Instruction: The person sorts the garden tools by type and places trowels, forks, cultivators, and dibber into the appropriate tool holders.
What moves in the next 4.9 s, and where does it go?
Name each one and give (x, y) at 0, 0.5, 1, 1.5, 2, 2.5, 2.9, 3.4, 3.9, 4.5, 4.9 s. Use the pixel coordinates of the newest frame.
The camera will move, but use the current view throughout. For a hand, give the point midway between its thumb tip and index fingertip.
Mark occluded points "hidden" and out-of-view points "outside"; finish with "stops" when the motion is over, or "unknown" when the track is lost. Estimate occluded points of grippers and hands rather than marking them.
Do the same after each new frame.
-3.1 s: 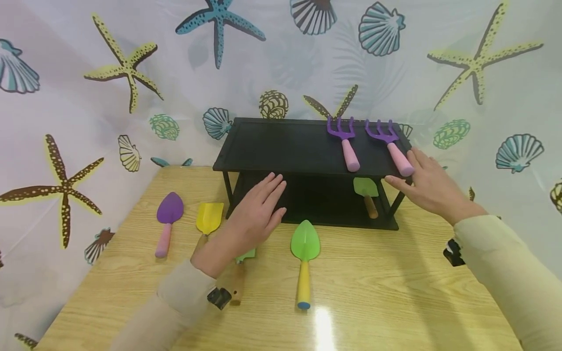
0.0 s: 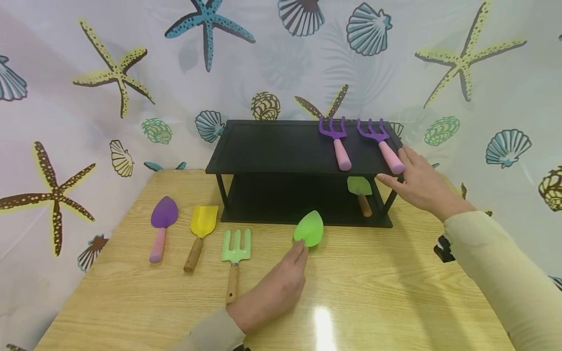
green trowel with yellow handle: (305, 246) (310, 225) (314, 206) (318, 197) stops
left hand: (304, 254) (311, 238) (316, 213) (320, 208) (321, 204) (325, 203) (333, 200) (335, 197) (325, 199) (304, 209) (286, 220)

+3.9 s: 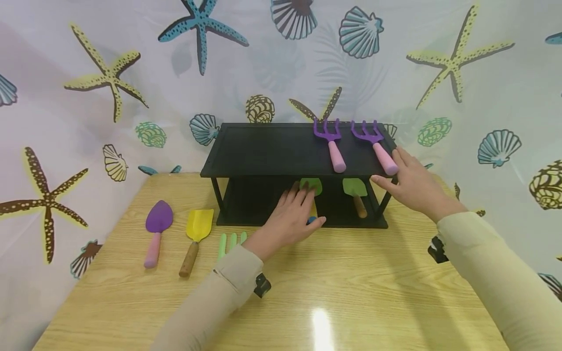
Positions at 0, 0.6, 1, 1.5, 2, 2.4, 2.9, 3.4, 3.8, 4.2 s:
left hand: (320, 201) (299, 211) (282, 222) (263, 238) (250, 254) (250, 266) (249, 271) (243, 270) (240, 269) (237, 268)

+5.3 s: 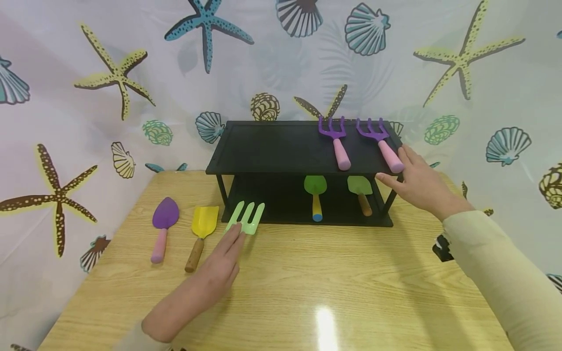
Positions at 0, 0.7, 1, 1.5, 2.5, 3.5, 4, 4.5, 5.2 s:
light green fork with wooden handle: (239, 235) (247, 218) (252, 209) (261, 207) (274, 162) (282, 148) (287, 145) stops
left hand: (242, 243) (250, 227) (253, 220) (262, 215) (279, 168) (292, 152) (296, 153) (300, 148) (282, 161)

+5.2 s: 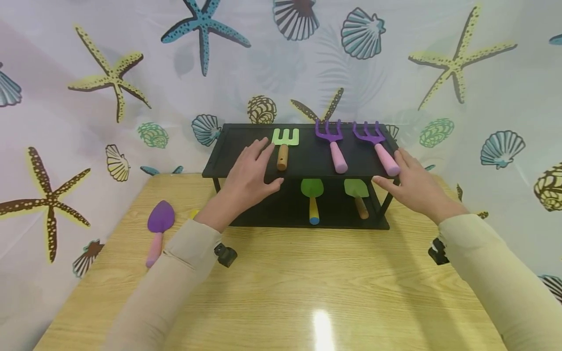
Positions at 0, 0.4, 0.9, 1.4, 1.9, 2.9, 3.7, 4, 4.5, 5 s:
yellow shovel with wooden handle: (194, 218) (194, 218) (194, 218) (194, 218) (194, 218) (194, 218) (199, 240) (198, 240) (198, 243) (201, 245)
left hand: (279, 163) (261, 169) (241, 184) (220, 201) (213, 218) (206, 241) (207, 242) (207, 242) (206, 245) (210, 247)

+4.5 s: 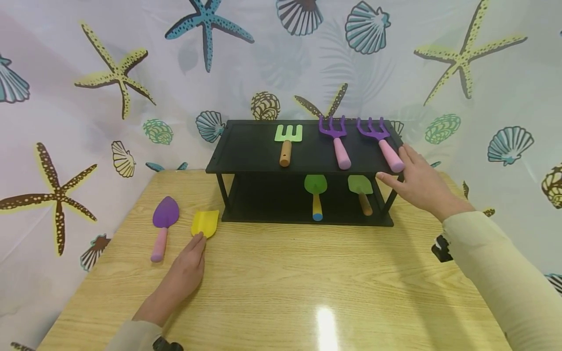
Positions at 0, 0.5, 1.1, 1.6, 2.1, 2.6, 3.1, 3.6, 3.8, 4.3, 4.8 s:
yellow shovel with wooden handle: (201, 238) (205, 240) (228, 236) (247, 222) (262, 209) (272, 199) (278, 196) (282, 194) stops
left hand: (209, 241) (214, 242) (233, 240) (251, 227) (266, 215) (278, 205) (284, 204) (289, 202) (290, 201) (296, 196) (293, 196)

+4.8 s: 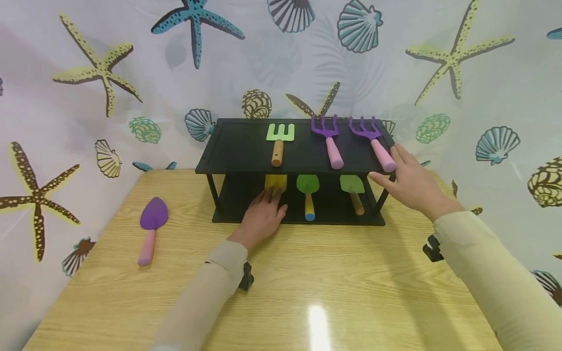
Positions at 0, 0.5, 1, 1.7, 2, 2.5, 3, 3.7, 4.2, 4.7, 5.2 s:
purple trowel with pink handle: (151, 230) (151, 230) (151, 230) (151, 230) (151, 230) (151, 230) (151, 230) (152, 229) (153, 229) (158, 229) (168, 231)
left hand: (285, 196) (275, 204) (259, 213) (225, 215) (207, 215) (179, 215) (170, 219) (168, 232) (167, 234) (170, 234) (177, 237)

